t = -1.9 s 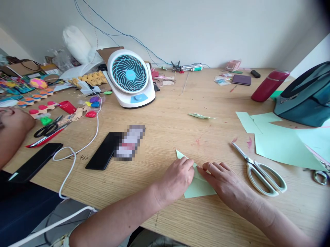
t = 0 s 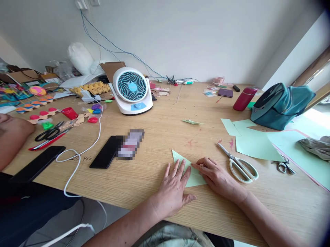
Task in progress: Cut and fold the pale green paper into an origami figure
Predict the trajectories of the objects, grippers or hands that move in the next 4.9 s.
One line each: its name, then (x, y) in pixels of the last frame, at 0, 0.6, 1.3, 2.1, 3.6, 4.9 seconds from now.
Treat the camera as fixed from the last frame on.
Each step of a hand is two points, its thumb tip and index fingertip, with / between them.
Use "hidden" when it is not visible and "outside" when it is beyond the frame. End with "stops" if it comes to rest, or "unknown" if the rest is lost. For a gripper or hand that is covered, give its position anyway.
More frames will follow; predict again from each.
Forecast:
right hand: (203, 172)/(190, 165) (203, 188)/(194, 175) (219, 196)/(212, 181) (208, 202)/(199, 191) (208, 208)/(197, 193) (213, 195)/(206, 182)

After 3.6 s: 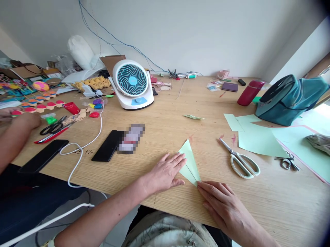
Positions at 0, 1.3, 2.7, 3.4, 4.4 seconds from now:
pale green folded paper triangle: (189, 163) (191, 164) (191, 147) (192, 151) (190, 149)
left hand: (187, 185)/(188, 161) (191, 159)/(185, 145) (184, 144)/(186, 135) (185, 145)/(187, 136) (188, 140)/(187, 133)
right hand: (206, 202)/(196, 187) (211, 189)/(205, 177) (193, 149)/(196, 143) (193, 149)/(193, 140) (193, 142)/(191, 143)

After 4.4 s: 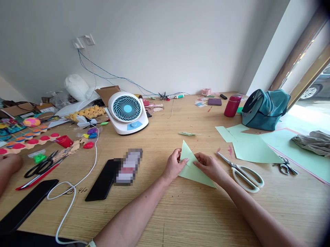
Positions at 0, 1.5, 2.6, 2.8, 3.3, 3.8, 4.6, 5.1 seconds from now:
pale green folded paper triangle: (192, 168) (200, 178) (192, 181) (193, 171) (190, 166) (186, 161) (179, 154) (177, 152)
left hand: (188, 159)/(186, 152) (195, 164)/(186, 169) (192, 163)/(182, 167) (189, 157)/(182, 163) (188, 156)/(185, 161) (182, 151)/(179, 157) (174, 147)/(173, 153) (173, 146)/(171, 152)
right hand: (193, 161)/(191, 161) (201, 152)/(204, 163) (203, 150)/(204, 158) (200, 151)/(201, 161) (192, 162)/(201, 170) (191, 164)/(200, 172) (190, 168)/(196, 176) (190, 171)/(196, 176)

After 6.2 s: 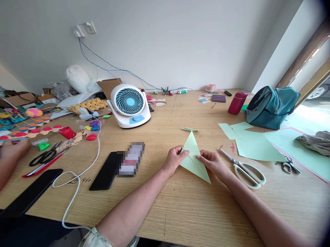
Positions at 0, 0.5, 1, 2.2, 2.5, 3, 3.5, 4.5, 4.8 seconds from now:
pale green folded paper triangle: (193, 158) (195, 155) (199, 148) (195, 144) (197, 145) (198, 152) (196, 157) (192, 152) (195, 153)
left hand: (191, 151)/(188, 154) (187, 149)/(183, 140) (190, 150)/(192, 147) (191, 152)/(191, 143) (190, 150)/(189, 143) (199, 163)/(201, 147) (198, 161)/(201, 150) (188, 146)/(188, 150) (191, 149)/(192, 148)
right hand: (196, 158)/(197, 161) (200, 152)/(200, 143) (204, 149)/(202, 143) (201, 154)/(198, 146) (202, 153)/(197, 147) (200, 156)/(201, 150) (199, 159)/(197, 149) (198, 153)/(198, 154) (203, 150)/(202, 155)

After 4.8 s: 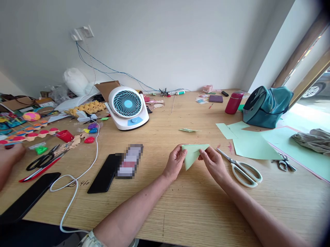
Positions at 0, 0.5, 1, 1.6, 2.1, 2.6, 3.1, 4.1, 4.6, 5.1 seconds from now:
left hand: (188, 149)/(190, 148) (195, 155)/(194, 147) (195, 156)/(194, 148) (196, 157)/(197, 150) (194, 155)/(196, 150) stops
right hand: (201, 150)/(199, 155) (204, 148)/(202, 153) (204, 148)/(202, 151) (206, 147)/(202, 150) (206, 148)/(204, 152) (206, 147)/(202, 148) (206, 147)/(203, 147) (209, 146)/(205, 148) (209, 146)/(206, 149) (210, 145)/(204, 145)

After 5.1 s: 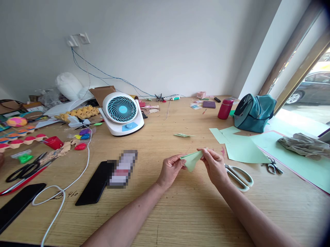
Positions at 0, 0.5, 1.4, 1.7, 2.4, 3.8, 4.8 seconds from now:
pale green folded paper triangle: (192, 160) (192, 160) (192, 159) (192, 159) (193, 159) (191, 167) (194, 162)
left hand: (187, 160)/(188, 155) (188, 161)/(189, 156) (187, 160)/(189, 156) (187, 160)/(189, 157) (187, 160)/(186, 160) (190, 163)/(192, 162) (189, 161)/(190, 159)
right hand: (203, 151)/(197, 150) (203, 150)/(198, 150) (204, 151)/(199, 150) (204, 151)/(199, 150) (205, 150)/(199, 149) (196, 157)/(191, 158) (203, 152)/(197, 151)

